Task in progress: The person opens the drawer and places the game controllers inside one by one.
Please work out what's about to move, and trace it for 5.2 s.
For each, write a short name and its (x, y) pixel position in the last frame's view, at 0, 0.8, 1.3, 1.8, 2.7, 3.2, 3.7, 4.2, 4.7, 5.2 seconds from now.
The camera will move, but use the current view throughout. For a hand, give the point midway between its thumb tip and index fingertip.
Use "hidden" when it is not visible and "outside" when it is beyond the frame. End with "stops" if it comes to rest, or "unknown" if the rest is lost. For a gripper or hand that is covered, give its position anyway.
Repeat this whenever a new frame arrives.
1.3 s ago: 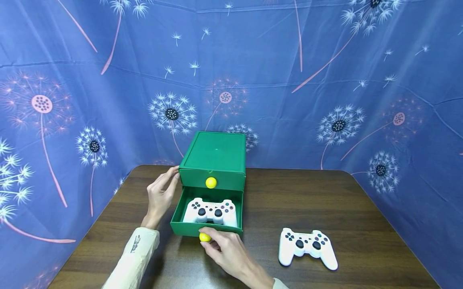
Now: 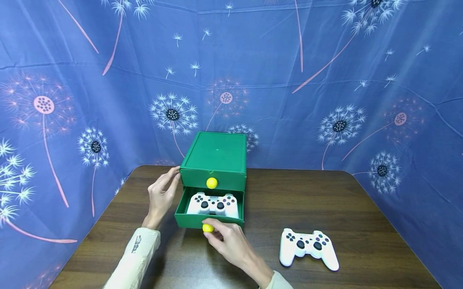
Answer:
green drawer with yellow knob: (209, 219) (210, 213) (210, 208) (211, 205) (212, 201) (213, 199) (213, 197) stops
white game controller: (213, 204) (214, 199) (215, 195) (215, 193) (216, 192) (216, 191) hidden hidden hidden hidden
right hand: (207, 232) (208, 225) (208, 219) (208, 216) (210, 211) (212, 209) (212, 206) stops

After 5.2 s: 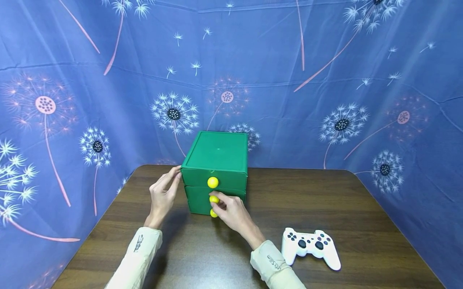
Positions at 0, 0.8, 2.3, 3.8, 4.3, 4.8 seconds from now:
green drawer with yellow knob: (214, 209) (214, 209) (215, 208) (214, 217) (214, 219) (213, 222)
right hand: (214, 202) (225, 207) (214, 217) (213, 226) (213, 230) (212, 234)

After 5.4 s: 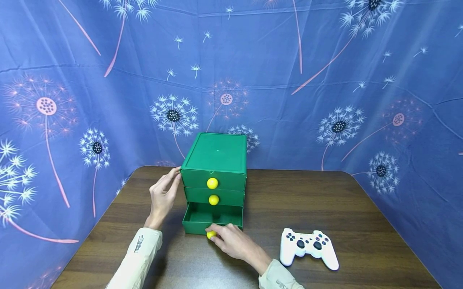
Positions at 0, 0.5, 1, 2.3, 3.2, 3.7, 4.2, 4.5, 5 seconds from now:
green drawer with yellow knob: (213, 226) (212, 228) (212, 231) (211, 237) (210, 241) stops
right hand: (211, 238) (211, 242) (210, 245) (209, 254) (208, 259) (208, 260) (211, 264) (216, 263) (237, 250)

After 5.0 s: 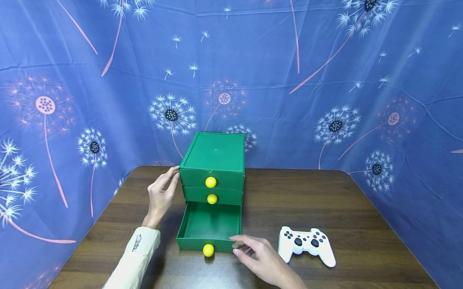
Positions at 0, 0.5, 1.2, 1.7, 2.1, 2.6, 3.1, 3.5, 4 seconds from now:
right hand: (235, 248) (268, 236) (304, 239) (319, 243) (328, 243) (335, 245) (333, 250) (329, 249) (327, 249)

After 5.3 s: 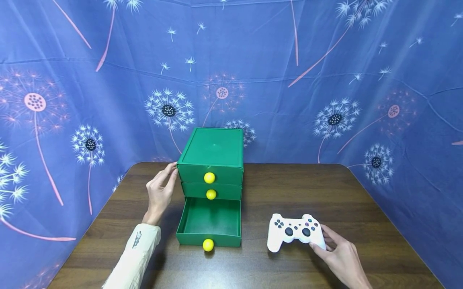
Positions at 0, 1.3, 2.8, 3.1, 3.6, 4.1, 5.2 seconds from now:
white game controller: (297, 229) (264, 219) (232, 214) (231, 213) (227, 214) (225, 214) (218, 215)
right hand: (321, 237) (289, 228) (255, 220) (253, 219) (248, 220) (245, 219) (237, 219)

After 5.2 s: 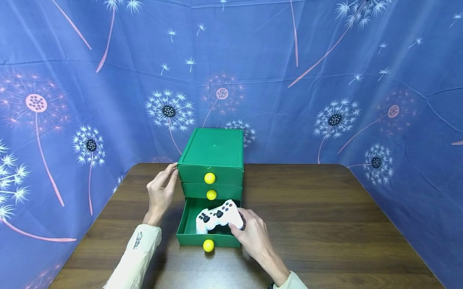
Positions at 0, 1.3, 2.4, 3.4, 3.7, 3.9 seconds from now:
right hand: (237, 219) (231, 222) (213, 250) (207, 252) stops

